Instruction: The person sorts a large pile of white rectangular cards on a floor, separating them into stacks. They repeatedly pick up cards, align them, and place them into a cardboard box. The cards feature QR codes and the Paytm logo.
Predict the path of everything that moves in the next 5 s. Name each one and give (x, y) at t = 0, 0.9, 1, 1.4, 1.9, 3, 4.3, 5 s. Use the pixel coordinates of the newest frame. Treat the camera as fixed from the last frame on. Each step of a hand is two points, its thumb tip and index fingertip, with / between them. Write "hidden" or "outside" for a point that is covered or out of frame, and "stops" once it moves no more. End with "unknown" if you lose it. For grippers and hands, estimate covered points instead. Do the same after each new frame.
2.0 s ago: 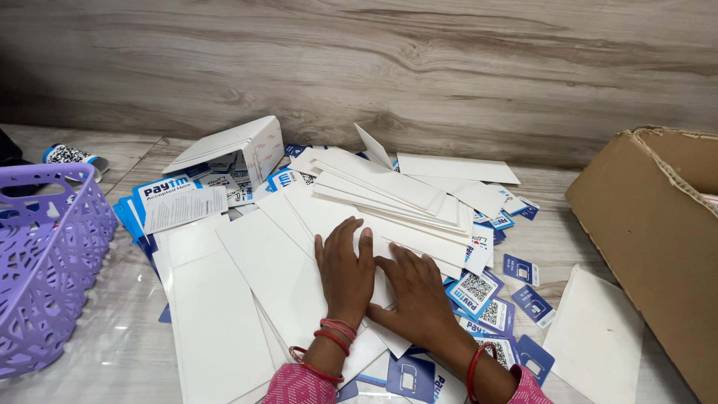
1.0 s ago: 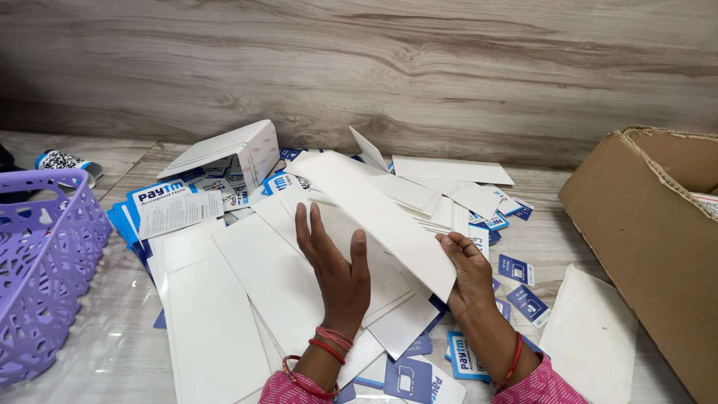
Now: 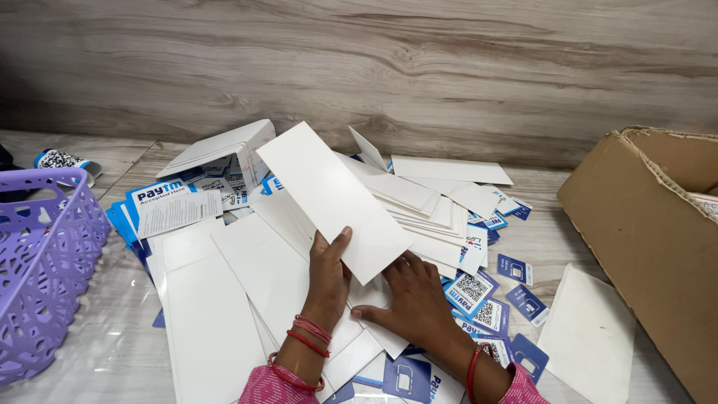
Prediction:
stack of white cards: (333, 202) (319, 204) (319, 203) (310, 201) (335, 213) (319, 217) stops
white rectangular card: (348, 256) (348, 256) (361, 253) (364, 245) (422, 195) hidden hidden hidden
white rectangular card: hidden hidden hidden hidden (360, 254) (367, 253) (319, 212) hidden
white rectangular card: hidden hidden hidden hidden hidden hidden (392, 269) (413, 249)
left hand: (348, 230)/(346, 216) (343, 229)/(343, 228) (343, 228)/(343, 227) (336, 227)/(334, 222) (350, 230)/(351, 240) (330, 225)/(336, 230) stops
right hand: (353, 316)/(381, 260) (404, 305)/(408, 258) (406, 304)/(409, 259) (427, 260)/(426, 244) (491, 224)/(481, 225) (394, 296)/(414, 251) (405, 285)/(426, 252) (432, 258)/(450, 238)

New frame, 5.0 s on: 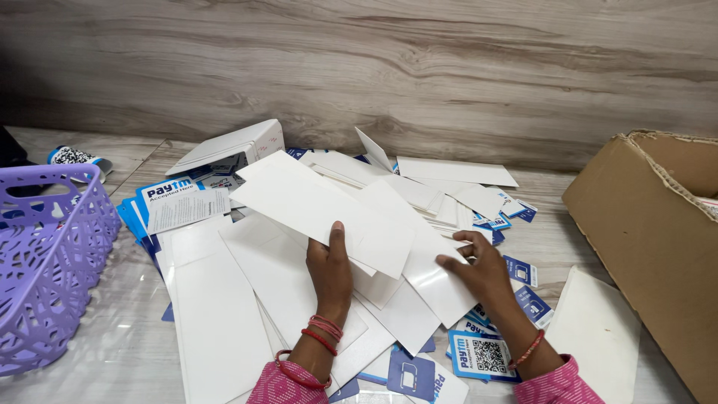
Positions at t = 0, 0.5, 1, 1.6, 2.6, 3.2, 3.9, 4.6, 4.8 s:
stack of white cards: (322, 215) (358, 231) (332, 228) (328, 226) (324, 225) (333, 213) (328, 223) (319, 220) (318, 221)
white rectangular card: (417, 249) (384, 237) (335, 227) hidden hidden hidden hidden hidden hidden
white rectangular card: hidden hidden hidden (359, 282) (372, 279) (375, 234) (384, 196) hidden hidden
left hand: (337, 224)/(344, 232) (387, 235)/(378, 239) (323, 222)/(336, 233) (308, 223)/(312, 214) (304, 223)/(304, 213) (327, 223)/(340, 233) (332, 220)/(343, 242) (306, 226)/(309, 217) (305, 225)/(311, 216)
right hand: (437, 258)/(455, 238) (435, 250)/(433, 245) (429, 254)/(424, 252) (376, 311)/(400, 268) (392, 307)/(419, 264) (445, 249)/(446, 246) (469, 231)/(454, 242) (382, 312)/(406, 266) (379, 314)/(405, 264)

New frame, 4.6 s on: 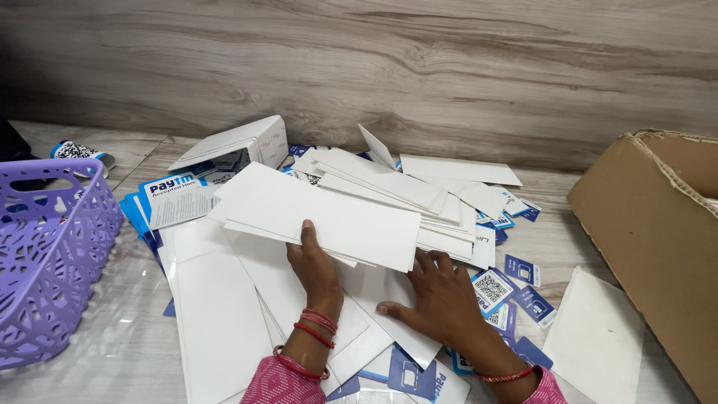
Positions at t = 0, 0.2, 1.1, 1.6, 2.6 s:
stack of white cards: (320, 218) (319, 218) (384, 240) (409, 247) (423, 244)
white rectangular card: (384, 299) (384, 299) (469, 217) (411, 256) (428, 246)
white rectangular card: (286, 282) (286, 282) (286, 282) (286, 282) (362, 308)
left hand: (306, 223)/(310, 214) (306, 222)/(312, 213) (371, 229)/(380, 228) (377, 230)/(388, 239) (380, 266)/(350, 225)
right hand: (382, 310)/(407, 264) (379, 313)/(406, 262) (480, 229)/(465, 233) (427, 245)/(416, 253) (439, 239)/(428, 247)

